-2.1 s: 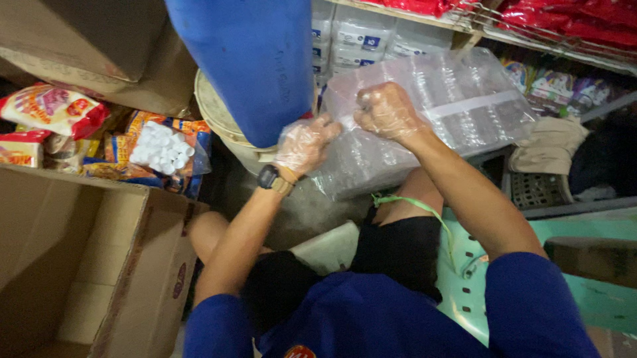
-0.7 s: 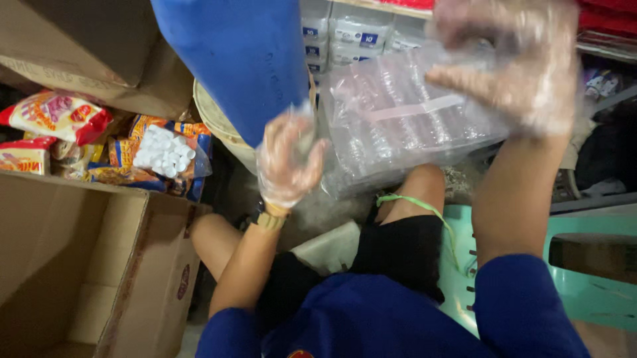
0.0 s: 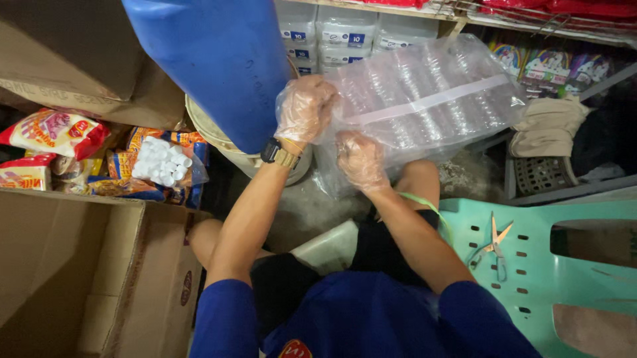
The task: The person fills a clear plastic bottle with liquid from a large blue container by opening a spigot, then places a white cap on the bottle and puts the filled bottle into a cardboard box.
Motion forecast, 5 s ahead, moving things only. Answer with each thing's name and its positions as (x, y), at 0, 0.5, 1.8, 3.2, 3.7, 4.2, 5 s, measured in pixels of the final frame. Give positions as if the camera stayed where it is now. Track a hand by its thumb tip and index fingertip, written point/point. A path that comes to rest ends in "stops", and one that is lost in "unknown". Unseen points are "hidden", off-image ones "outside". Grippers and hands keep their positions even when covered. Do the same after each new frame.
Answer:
left hand: (330, 101)/(329, 97) (357, 88)/(344, 62) (354, 136)/(358, 119) (401, 103)/(395, 116) (401, 81)/(389, 76) (379, 141)/(373, 146) (374, 142)/(377, 128)
right hand: (344, 144)/(338, 139) (342, 163)/(346, 157) (342, 177)/(337, 168) (384, 149)/(378, 127) (380, 186)/(386, 164) (376, 153)/(388, 126) (390, 157)/(391, 159)

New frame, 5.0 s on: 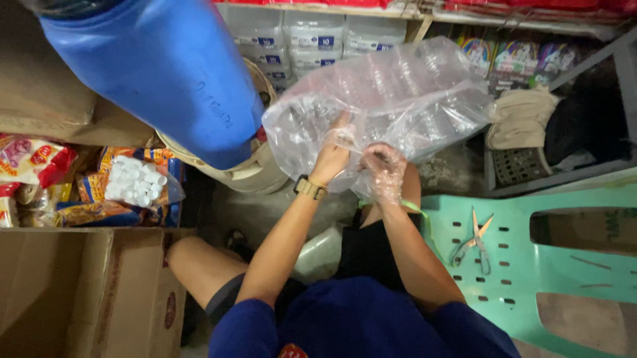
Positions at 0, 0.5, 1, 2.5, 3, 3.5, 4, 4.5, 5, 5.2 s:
large clear plastic bag of empty bottles: (378, 111) (372, 116) (373, 113) (375, 112) (367, 107) (376, 99) (364, 102) (374, 92) (380, 98) (380, 98)
left hand: (350, 142)/(352, 127) (344, 143)/(355, 142) (357, 130)/(360, 126) (388, 117)/(382, 121) (406, 24)/(409, 16) (439, 91)/(434, 85) (476, 22)/(483, 24) (352, 135)/(344, 103) (240, 186)/(230, 168) (243, 182)/(232, 167)
right hand: (365, 155)/(366, 157) (358, 152)/(357, 155) (359, 156)/(355, 158) (398, 141)/(390, 133) (396, 174)/(387, 166) (445, 129)/(433, 110) (460, 147)/(455, 145) (406, 85)/(416, 43) (272, 224)/(267, 221) (280, 228)/(274, 225)

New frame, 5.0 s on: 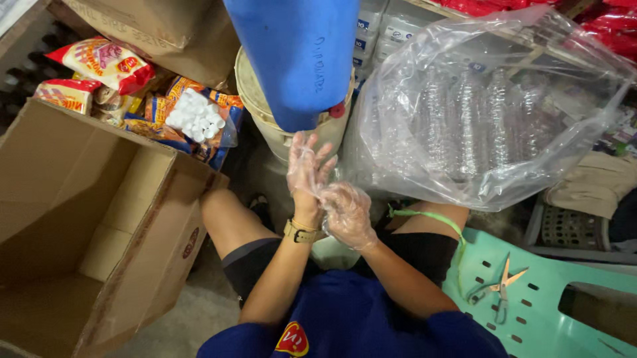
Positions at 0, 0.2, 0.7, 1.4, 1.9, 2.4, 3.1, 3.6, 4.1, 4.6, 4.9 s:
clear ribbed plastic bottle: (436, 124) (436, 124) (436, 124) (436, 124) (463, 104) (474, 105) (330, 176) (337, 173) (329, 154) (329, 142) (327, 141)
left hand: (306, 154)/(299, 134) (306, 152)/(297, 134) (290, 155)/(309, 150) (291, 89)/(257, 72) (431, 164)/(440, 129) (407, 157)/(409, 114) (355, 194)/(323, 154) (331, 213)/(321, 178) (332, 183)/(314, 157) (336, 172)/(315, 147) (340, 166)/(318, 143)
right hand: (324, 201)/(322, 196) (328, 207)/(325, 203) (319, 210)/(321, 201) (348, 83)/(363, 62) (447, 107)/(454, 101) (468, 109)/(489, 78) (316, 211)/(342, 163) (319, 200)/(353, 142) (330, 158)/(348, 122) (359, 119)/(353, 100) (316, 153)/(333, 119)

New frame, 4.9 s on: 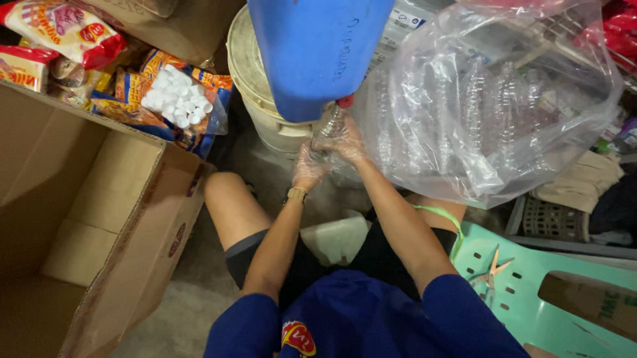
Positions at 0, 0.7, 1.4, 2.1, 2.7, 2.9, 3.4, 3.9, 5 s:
left hand: (336, 162)/(314, 136) (302, 155)/(316, 163) (305, 154)/(315, 161) (305, 154)/(319, 160) stops
right hand: (315, 148)/(333, 111) (339, 103)/(344, 99) (351, 109)/(347, 92) (351, 113)/(339, 98) (349, 112)/(341, 93) (344, 104)/(339, 93) (347, 107)/(339, 93) (344, 110)/(336, 98) (346, 108)/(336, 99)

